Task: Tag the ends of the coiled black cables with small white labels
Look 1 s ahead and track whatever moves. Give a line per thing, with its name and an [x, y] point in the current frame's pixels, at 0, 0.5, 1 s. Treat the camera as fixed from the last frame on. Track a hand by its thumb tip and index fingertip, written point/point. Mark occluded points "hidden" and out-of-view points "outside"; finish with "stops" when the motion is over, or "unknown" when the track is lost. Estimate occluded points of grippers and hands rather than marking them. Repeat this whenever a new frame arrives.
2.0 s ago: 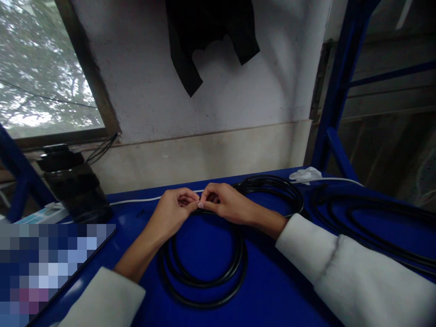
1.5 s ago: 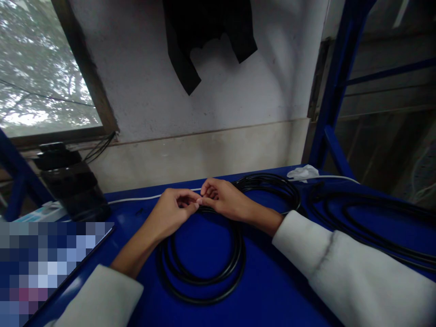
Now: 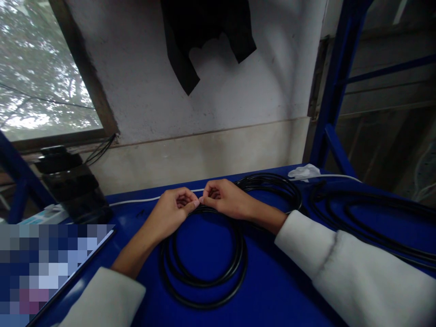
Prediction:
right hand: [202, 200]/[205, 203] [198, 205]/[200, 206] [196, 211]/[202, 208]

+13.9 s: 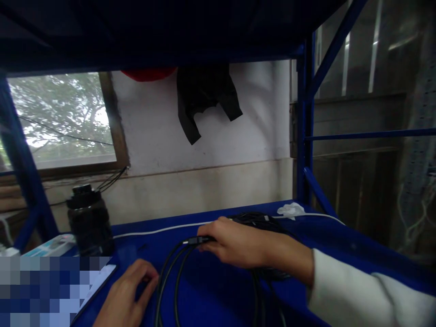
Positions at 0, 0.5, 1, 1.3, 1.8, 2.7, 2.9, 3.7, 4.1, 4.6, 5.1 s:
coiled black cable: [210, 291] [193, 299] [194, 299] [194, 290] [197, 293] [191, 297] [191, 296] [190, 298] stops
left hand: [159, 275]/[158, 285] [149, 268]/[152, 277] [168, 251]/[169, 248] [191, 225]/[192, 243] [196, 241]/[195, 252] [188, 230]/[190, 234] [189, 234]/[192, 237] [190, 234]/[193, 230] [190, 235]/[191, 239] [191, 241]/[191, 245] [189, 245]/[189, 249]
right hand: [202, 250]/[206, 256] [172, 280]/[185, 252] [175, 271]/[193, 258] [181, 258]/[188, 246] [182, 258]/[197, 251] [186, 252]/[189, 253] [184, 250]/[187, 248] [190, 235]/[190, 236] [190, 236]/[191, 237] [192, 239]/[191, 239] [191, 244]/[189, 244]

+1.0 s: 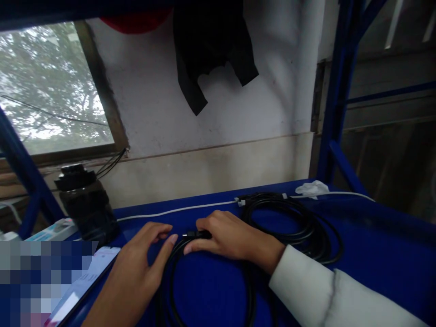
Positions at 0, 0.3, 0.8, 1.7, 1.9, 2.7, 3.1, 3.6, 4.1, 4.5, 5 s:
coiled black cable: [208, 285] [207, 276] [211, 279] [204, 282] [203, 281] [203, 283] stops
left hand: [175, 235]/[176, 231] [200, 206]/[202, 225] [206, 223]/[205, 235] [196, 212]/[199, 216] [198, 216]/[202, 219] [199, 216]/[202, 211] [199, 217]/[201, 221] [200, 223]/[200, 227] [198, 227]/[198, 232] [196, 230]/[198, 233] [195, 231]/[196, 234]
right hand: [184, 256]/[203, 241] [189, 242]/[197, 228] [191, 241]/[207, 233] [195, 235]/[198, 235] [193, 233]/[196, 231] [199, 217]/[199, 218] [199, 218]/[200, 219] [201, 221]/[200, 221] [200, 226]/[198, 226] [197, 226]/[199, 229] [192, 224]/[198, 229]

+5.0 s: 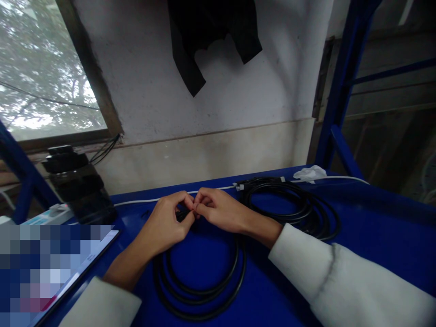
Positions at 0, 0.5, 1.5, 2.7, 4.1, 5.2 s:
left hand: [192, 213]/[194, 215] [193, 212]/[193, 215] [192, 214]/[190, 215] [192, 211]/[194, 211] [194, 203]/[193, 216] [192, 198]/[193, 206]

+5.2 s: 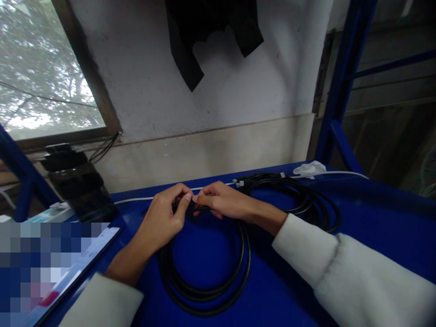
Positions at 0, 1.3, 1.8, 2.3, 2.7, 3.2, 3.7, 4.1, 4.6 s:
coiled black cable: [204, 258] [209, 251] stops
left hand: [192, 195]/[194, 203] [202, 214]/[203, 207] [200, 209]/[203, 210] [197, 206]/[202, 204] [197, 209]/[202, 204] [198, 208]/[203, 204] stops
right hand: [194, 200]/[200, 215] [199, 203]/[204, 209] [201, 207]/[201, 210] stops

